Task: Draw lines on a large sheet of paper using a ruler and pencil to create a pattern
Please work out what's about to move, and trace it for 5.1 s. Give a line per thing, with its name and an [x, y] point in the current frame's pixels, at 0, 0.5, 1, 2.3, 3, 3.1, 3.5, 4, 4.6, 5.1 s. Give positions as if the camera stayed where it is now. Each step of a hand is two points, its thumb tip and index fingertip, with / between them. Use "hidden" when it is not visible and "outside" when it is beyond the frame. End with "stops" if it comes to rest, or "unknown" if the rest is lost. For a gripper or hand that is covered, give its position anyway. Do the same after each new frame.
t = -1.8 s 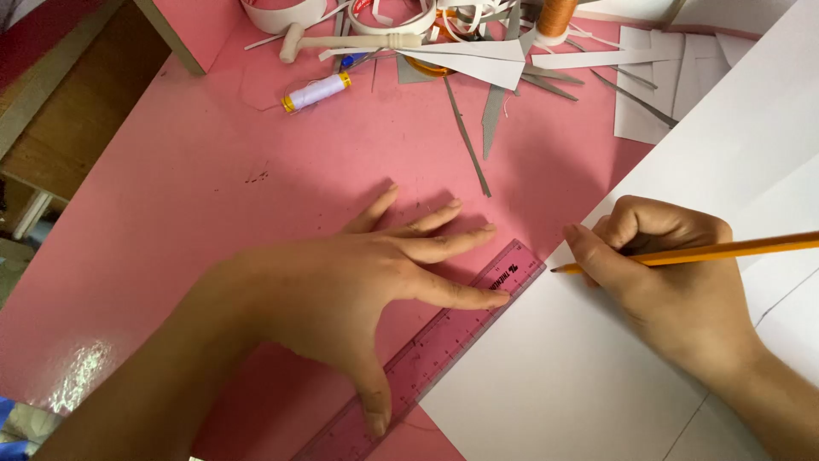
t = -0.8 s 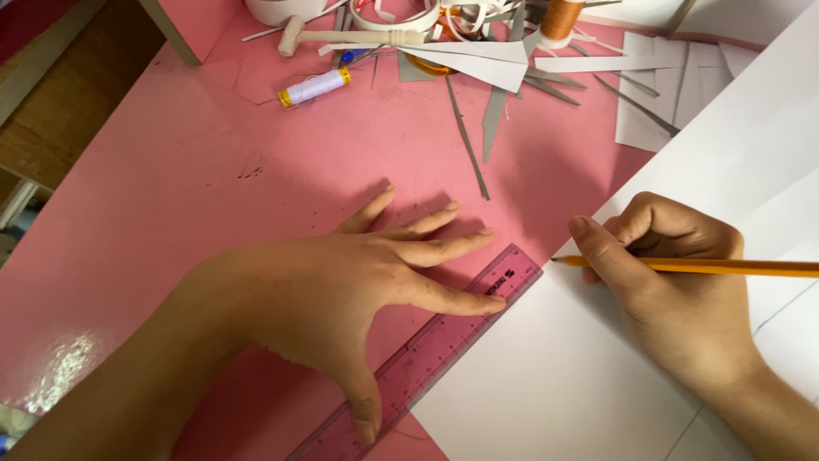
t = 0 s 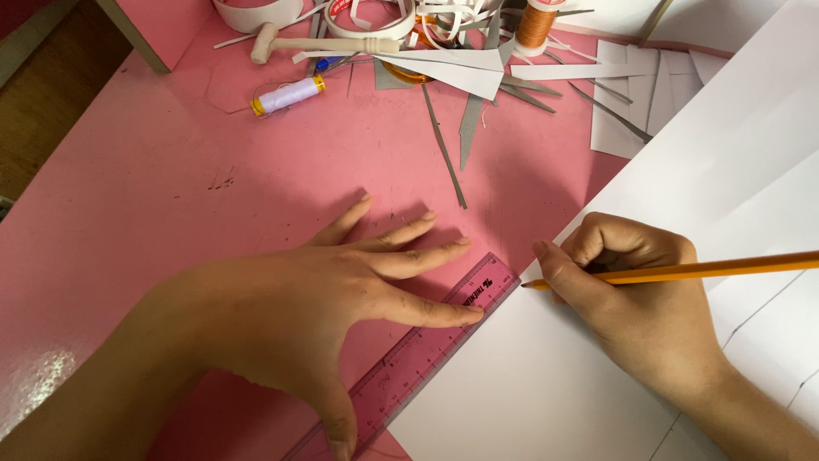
transparent pink ruler: [347, 416] [348, 415] [346, 416] [350, 408] [351, 410] [351, 412] [353, 411] [453, 401] outside [637, 458]
yellow pencil: [701, 270] [692, 270] [701, 268] [713, 260] [722, 259] [720, 260] [732, 256] [652, 300] [647, 183] [813, 220]
large white paper sheet with ruled lines: [695, 344] [695, 344] [695, 344] [695, 344] [695, 344] [695, 344] [695, 344] outside outside outside
left hand: outside/[486, 315] outside/[484, 317] outside/[485, 315] [351, 459]/[485, 315] [345, 458]/[486, 318] outside/[486, 318] outside/[488, 319] [463, 396]/[484, 229] [594, 426]/[559, 242] outside/[626, 244]
right hand: [538, 246]/[568, 295] [541, 247]/[572, 295] [539, 246]/[570, 295] [539, 247]/[574, 289] [543, 242]/[571, 291] [540, 244]/[571, 287] [548, 242]/[577, 287] [586, 211]/[615, 225] [674, 195]/[683, 193] [638, 189]/[651, 206]

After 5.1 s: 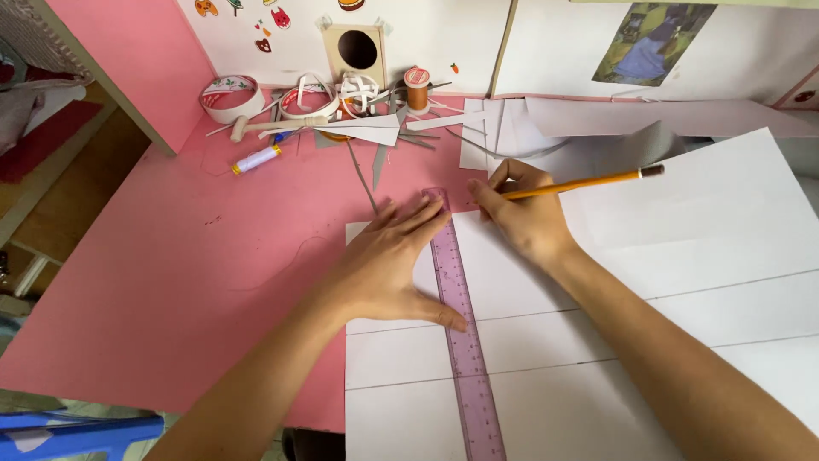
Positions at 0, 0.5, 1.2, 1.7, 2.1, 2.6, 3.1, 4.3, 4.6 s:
transparent pink ruler: [462, 330] [462, 325] [461, 324] [461, 324] [460, 324] [462, 334] [462, 335] [459, 334] [415, 303]
yellow pencil: [563, 187] [538, 189] [539, 186] [536, 194] [543, 216] [567, 267] [561, 249] [541, 187] [762, 286]
right hand: [468, 184]/[484, 195] [456, 197]/[469, 210] [458, 192]/[479, 213] [455, 195]/[478, 216] [464, 220]/[489, 240] [474, 293]/[502, 314] [469, 272]/[494, 293] [463, 195]/[473, 210] [693, 173]/[666, 184]

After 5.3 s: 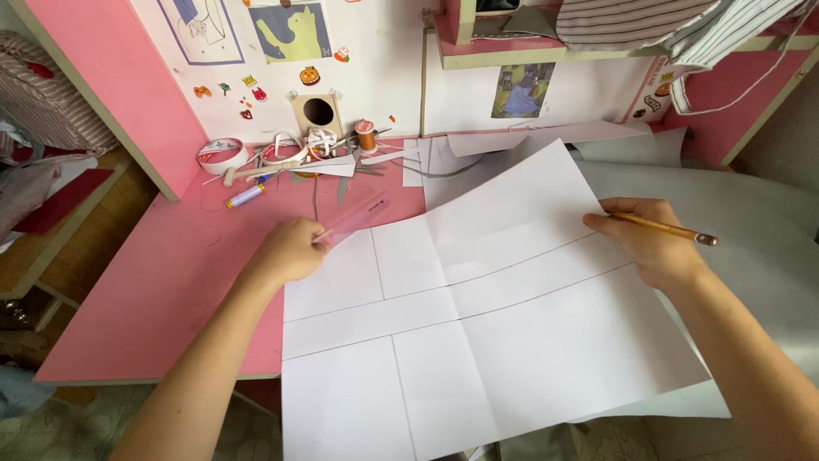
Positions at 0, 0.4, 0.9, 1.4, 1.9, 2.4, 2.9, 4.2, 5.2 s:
transparent pink ruler: [294, 248] [217, 222] [283, 270] [327, 251] [370, 323] [366, 352] [364, 318] [373, 345] [369, 354]
yellow pencil: [655, 224] [596, 228] [553, 246] [507, 253] [521, 277] [435, 228] [502, 174] [422, 224] [418, 214]
large white paper sheet with ruled lines: [457, 301] [380, 232] [402, 184] [402, 198] [382, 231] [380, 232] [409, 195] [416, 201] [416, 201]
left hand: [332, 237]/[306, 254] [231, 223]/[277, 191] [317, 287]/[345, 280] [323, 258]/[331, 246] [359, 296]/[346, 263] [368, 344]/[329, 300] [360, 309]/[336, 261] [378, 346]/[344, 270] [372, 347]/[338, 271]
right hand: [585, 220]/[583, 208] [530, 194]/[537, 190] [535, 211]/[543, 204] [504, 233]/[528, 219] [511, 214]/[549, 188] [424, 202]/[444, 199] [491, 160]/[510, 157] [376, 191]/[360, 214] [364, 204]/[367, 234]

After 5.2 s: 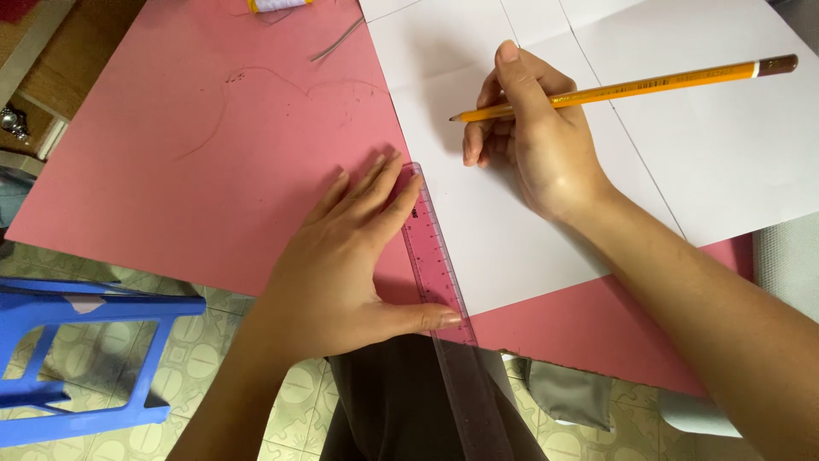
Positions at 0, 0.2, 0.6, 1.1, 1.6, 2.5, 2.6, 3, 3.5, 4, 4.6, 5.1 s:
transparent pink ruler: [452, 333] [452, 330] [452, 328] [449, 327] [450, 326] [448, 318] stops
yellow pencil: [617, 91] [617, 91] [618, 91] [601, 111] [599, 114] [588, 128] [584, 125] [556, 102] [546, 106] stops
left hand: [458, 322]/[420, 173] [457, 318]/[418, 171] [458, 321]/[418, 170] [457, 321]/[410, 161] [457, 323]/[409, 158] [456, 320]/[408, 155] stops
right hand: [502, 45]/[487, 113] [504, 44]/[488, 108] [499, 47]/[486, 110] [454, 96]/[478, 112] [453, 100]/[477, 114] [449, 113]/[469, 117] [442, 118]/[465, 134] [418, 120]/[459, 150] [423, 127]/[460, 155] stops

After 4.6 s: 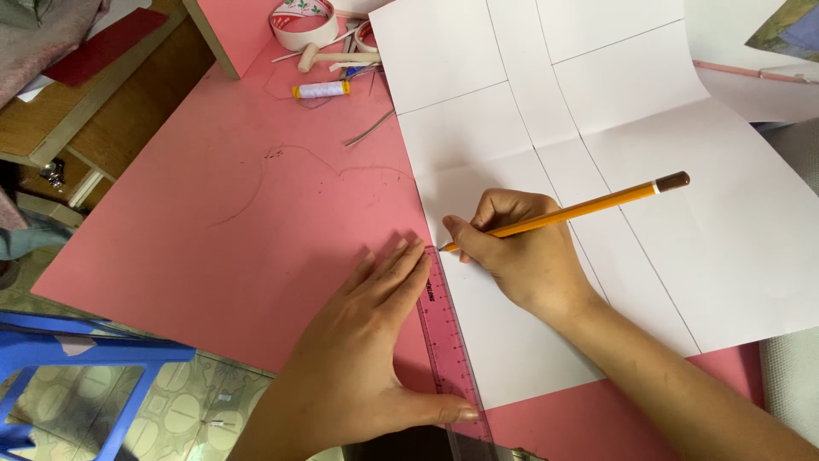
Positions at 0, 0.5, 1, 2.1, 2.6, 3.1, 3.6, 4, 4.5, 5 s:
transparent pink ruler: [463, 414] [462, 414] [463, 416] outside [461, 397] [517, 344] [604, 355] [598, 350] stops
yellow pencil: [563, 214] [562, 216] [563, 215] [681, 175] [664, 132] [740, 175] [781, 237] stops
large white paper sheet with ruled lines: [567, 155] [567, 155] [567, 155] [556, 159] [494, 161] [532, 196] [521, 192] stops
left hand: [474, 414]/[431, 247] [473, 417]/[431, 247] [473, 416]/[430, 248] outside/[501, 337] [477, 435]/[513, 288] [567, 366]/[560, 226] [625, 402]/[625, 225] [606, 393]/[624, 214] stops
right hand: [448, 221]/[479, 248] [447, 221]/[482, 250] [450, 220]/[483, 248] [725, 131]/[731, 148] [661, 66]/[656, 48] [700, 65]/[669, 41] [644, 204]/[667, 231] [648, 204]/[670, 241] stops

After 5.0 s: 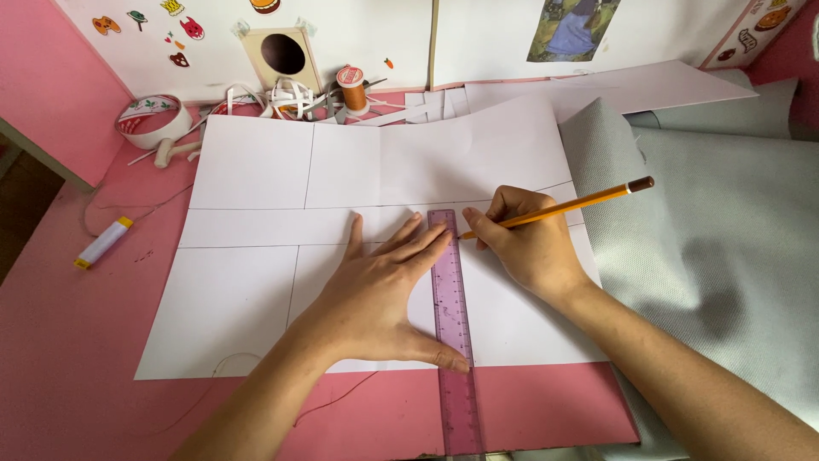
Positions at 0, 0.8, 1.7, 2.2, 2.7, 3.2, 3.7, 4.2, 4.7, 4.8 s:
transparent pink ruler: [454, 342] [454, 343] [454, 360] stops
yellow pencil: [555, 210] [554, 220] [592, 327] [588, 318] [562, 207] [540, 183] [535, 191] [545, 279] [556, 284] [553, 283]
right hand: [468, 212]/[488, 236] [465, 217]/[487, 239] [484, 324]/[527, 351] [484, 327]/[529, 354] [463, 209]/[497, 242] [467, 192]/[495, 231] [480, 231]/[506, 245] [485, 311]/[519, 338] stops

